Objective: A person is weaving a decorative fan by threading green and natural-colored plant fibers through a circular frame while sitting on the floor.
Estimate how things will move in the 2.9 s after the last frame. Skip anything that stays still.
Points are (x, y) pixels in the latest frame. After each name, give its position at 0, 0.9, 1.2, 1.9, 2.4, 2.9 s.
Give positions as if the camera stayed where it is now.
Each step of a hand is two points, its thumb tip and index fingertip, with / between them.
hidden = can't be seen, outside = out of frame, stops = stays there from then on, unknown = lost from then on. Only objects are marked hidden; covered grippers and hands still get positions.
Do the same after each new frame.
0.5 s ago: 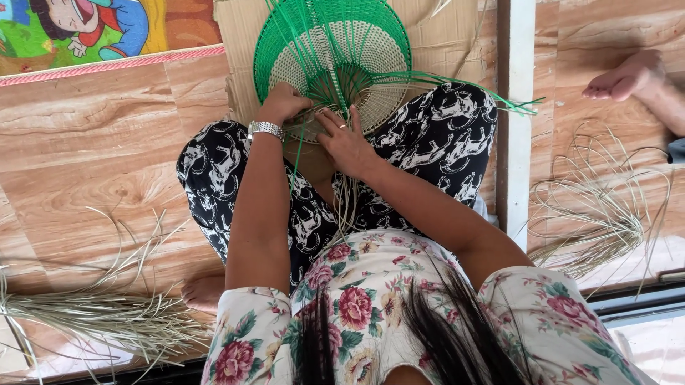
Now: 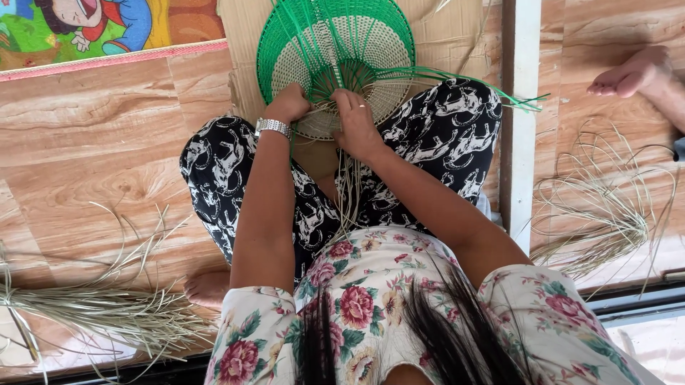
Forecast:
green and cream woven fan: (336, 62) (337, 62) (337, 61) (326, 68) stops
bunch of green fiber strands: (310, 109) (293, 141) (286, 146) (271, 147) (222, 157) (222, 157)
bunch of natural-colored fiber strands: (349, 184) (347, 181) (330, 114) (337, 155) stops
left hand: (304, 105)/(299, 109) (298, 109)/(301, 112) (303, 111)/(303, 114) (235, 182)/(228, 181) (326, 117)/(329, 117) (314, 122)/(308, 125)
right hand: (332, 132)/(328, 100) (322, 108)/(323, 110) (347, 96)/(342, 90) (339, 194)/(332, 193) (324, 198)/(312, 193) (321, 195)/(306, 192)

